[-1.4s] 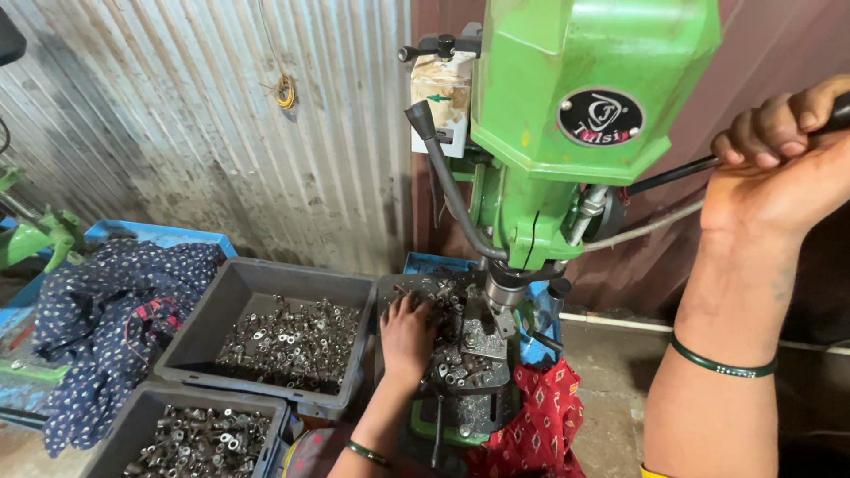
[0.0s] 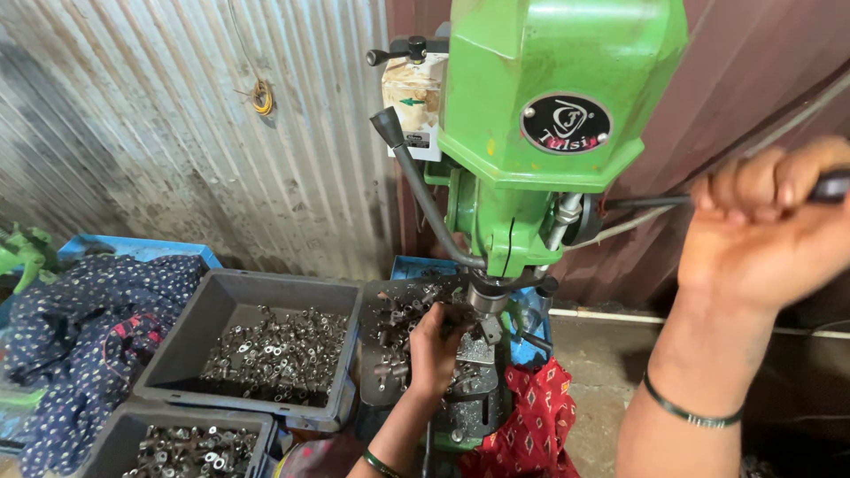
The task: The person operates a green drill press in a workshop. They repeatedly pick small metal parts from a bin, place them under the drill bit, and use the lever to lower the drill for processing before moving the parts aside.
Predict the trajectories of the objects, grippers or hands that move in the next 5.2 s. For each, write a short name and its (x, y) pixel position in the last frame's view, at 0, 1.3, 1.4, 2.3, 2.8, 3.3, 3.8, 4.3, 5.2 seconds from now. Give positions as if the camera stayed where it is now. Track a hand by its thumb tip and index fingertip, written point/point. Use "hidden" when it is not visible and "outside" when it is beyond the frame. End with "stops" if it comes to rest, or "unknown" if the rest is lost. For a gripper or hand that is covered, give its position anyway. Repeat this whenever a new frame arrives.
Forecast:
black drill press feed lever: (711, 198) (718, 175) (718, 174) (696, 285) (703, 170) (715, 171) (720, 171) (692, 292) (716, 170)
small metal part: hidden hidden hidden hidden hidden (403, 304) (469, 322) (468, 318) hidden
left hand: (469, 323)/(461, 312) (457, 334)/(450, 322) (460, 335)/(453, 326) (456, 324)/(447, 306) (393, 303)/(377, 282) (424, 300)/(417, 285) (471, 328)/(461, 313) (466, 324)/(457, 310) (456, 322)/(453, 312)
right hand: outside/(787, 219) outside/(790, 185) outside/(788, 183) (834, 350)/(745, 333) (825, 125)/(787, 159) outside/(791, 174) outside/(792, 162) (816, 361)/(734, 348) outside/(779, 183)

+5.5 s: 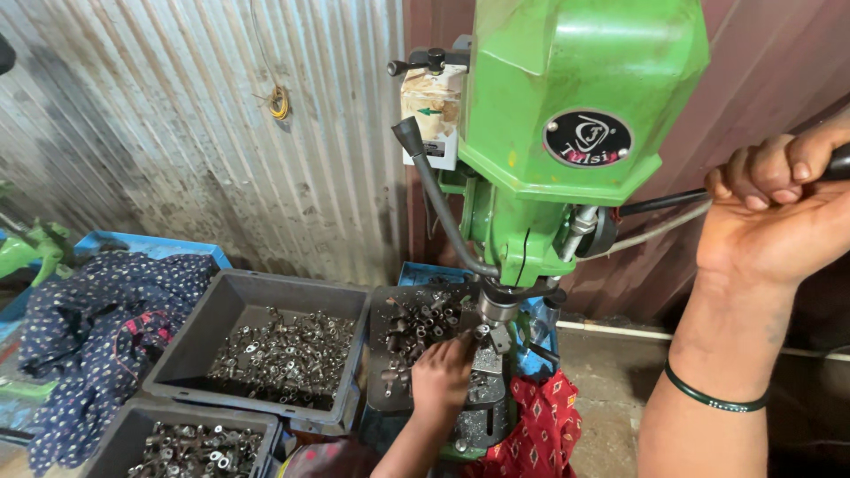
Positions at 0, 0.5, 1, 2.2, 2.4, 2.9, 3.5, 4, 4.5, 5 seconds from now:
black drill press feed lever: (728, 190) (709, 293) (704, 292) (717, 181) (731, 178) (732, 179) (700, 308) (714, 286) (724, 174) (728, 211)
small metal part: hidden hidden hidden (397, 336) (461, 335) (475, 332) (477, 330) (475, 327) hidden hidden
small metal part: hidden hidden hidden hidden hidden hidden hidden hidden (455, 330) (476, 331)
left hand: (476, 339)/(469, 329) (472, 330)/(470, 321) (471, 331)/(470, 319) (413, 337)/(403, 314) (469, 334)/(457, 317) (478, 338)/(466, 323) (474, 337)/(463, 322) (467, 327)/(462, 322) (460, 328)/(456, 318) (472, 336)/(467, 319)
right hand: outside/(801, 198) outside/(769, 339) (823, 362)/(759, 345) (848, 144)/(794, 185) outside/(791, 185) outside/(808, 169) (818, 384)/(742, 374) outside/(784, 323) outside/(783, 184) outside/(787, 242)

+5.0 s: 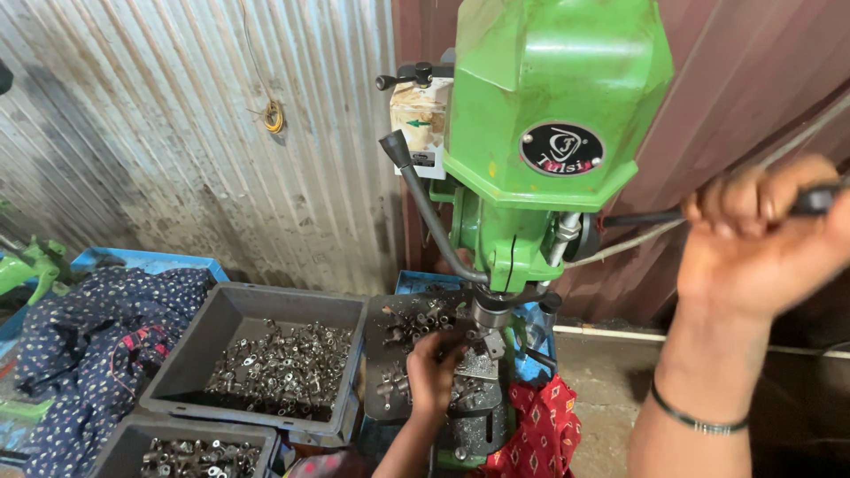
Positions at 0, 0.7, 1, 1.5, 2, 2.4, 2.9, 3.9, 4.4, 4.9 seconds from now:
black drill press feed lever: (708, 212) (690, 306) (703, 279) (704, 182) (708, 189) (710, 189) (707, 190) (709, 189) (687, 303) (698, 286)
left hand: (468, 342)/(462, 326) (443, 338)/(434, 320) (458, 344)/(452, 327) (445, 382)/(434, 361) (481, 405)/(465, 383) (478, 412)/(476, 388) (481, 408)/(482, 376) (473, 333)/(467, 326) (463, 334)/(464, 320) (464, 331)/(461, 329)
right hand: outside/(765, 241) (812, 376)/(734, 362) (839, 311)/(765, 319) (814, 139)/(775, 188) (842, 152)/(770, 206) outside/(774, 201) (849, 154)/(773, 204) outside/(778, 186) (822, 361)/(743, 353) (848, 336)/(753, 319)

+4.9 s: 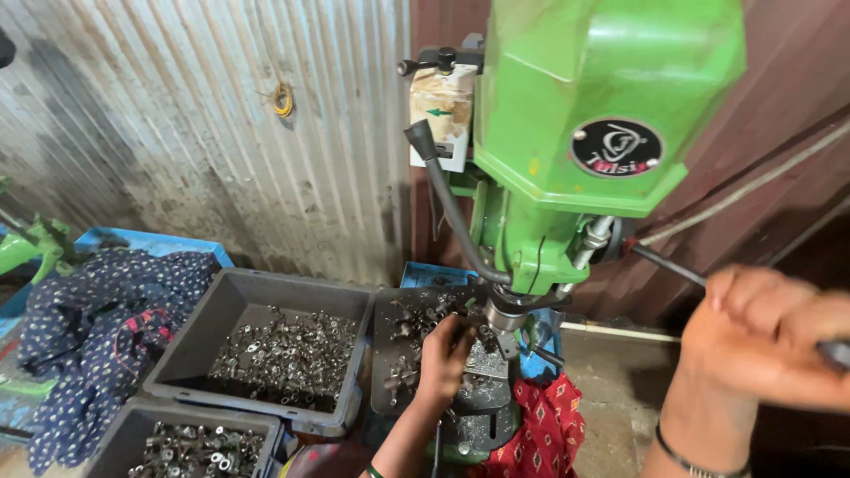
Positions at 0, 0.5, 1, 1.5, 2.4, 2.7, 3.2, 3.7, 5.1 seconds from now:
black drill press feed lever: (728, 295) (752, 191) (721, 312) (722, 312) (747, 190) (746, 194) (750, 193) (751, 214) (751, 188)
left hand: (475, 329)/(472, 326) (472, 342)/(468, 333) (473, 332)/(468, 319) (476, 337)/(469, 323) (480, 388)/(468, 379) (481, 401)/(472, 380) (474, 339)/(467, 321) (480, 339)/(474, 319) (467, 347)/(462, 336)
right hand: outside/(786, 332) outside/(820, 208) outside/(771, 369) outside/(771, 366) outside/(830, 199) outside/(831, 195) outside/(823, 206) outside/(823, 244) outside/(819, 203)

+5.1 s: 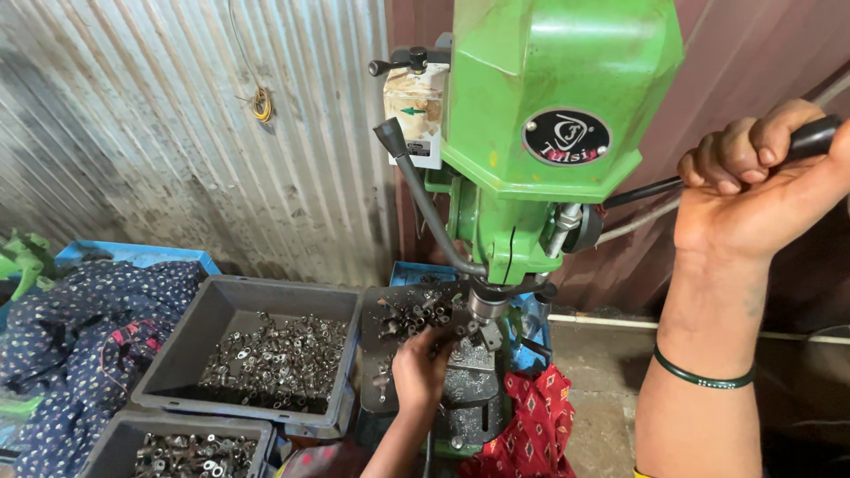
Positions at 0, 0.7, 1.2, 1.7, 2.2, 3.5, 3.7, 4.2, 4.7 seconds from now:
black drill press feed lever: (711, 171) (704, 180) (703, 190) (704, 177) (690, 286) (695, 148) (703, 147) stops
small metal part: hidden hidden hidden hidden hidden hidden hidden (442, 333) (470, 333)
left hand: (454, 341)/(448, 330) (457, 342)/(454, 334) (458, 334)/(455, 325) (453, 337)/(454, 327) (457, 324)/(461, 312) (413, 323)/(403, 307) (421, 334)/(413, 318) (421, 319)/(442, 311) (474, 333)/(462, 308)
right hand: outside/(772, 182) outside/(780, 180) (848, 152)/(784, 192) outside/(775, 185) (845, 323)/(741, 322) (801, 97)/(757, 147) (816, 104)/(758, 151) (843, 91)/(760, 148) outside/(767, 139)

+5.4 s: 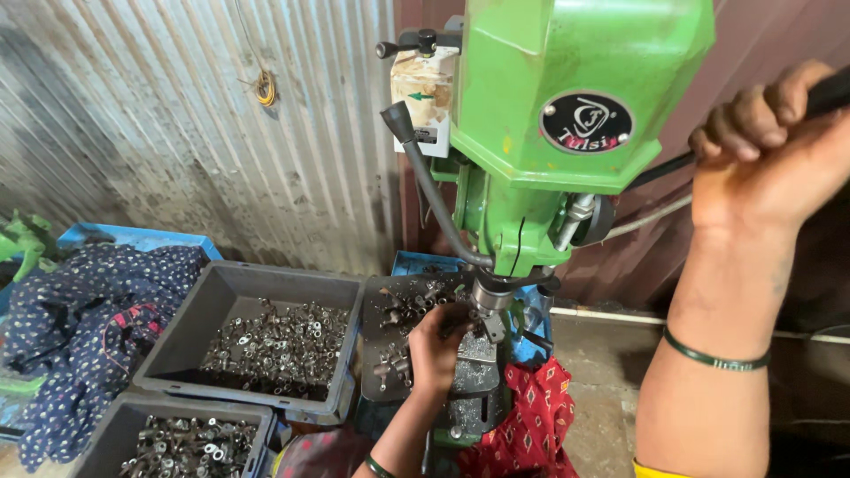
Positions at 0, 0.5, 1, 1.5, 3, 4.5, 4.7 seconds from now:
black drill press feed lever: (724, 143) (696, 289) (708, 284) (724, 189) (718, 174) stops
left hand: (470, 325)/(465, 306) (464, 324)/(463, 309) (465, 318)/(460, 311) (453, 327)/(449, 317) (399, 307)/(387, 292) (463, 334)/(461, 309) (466, 330)/(460, 306)
right hand: outside/(786, 151) (831, 368)/(746, 338) outside/(749, 329) (826, 153)/(796, 214) (816, 116)/(799, 178) outside/(806, 180) (835, 142)/(801, 176)

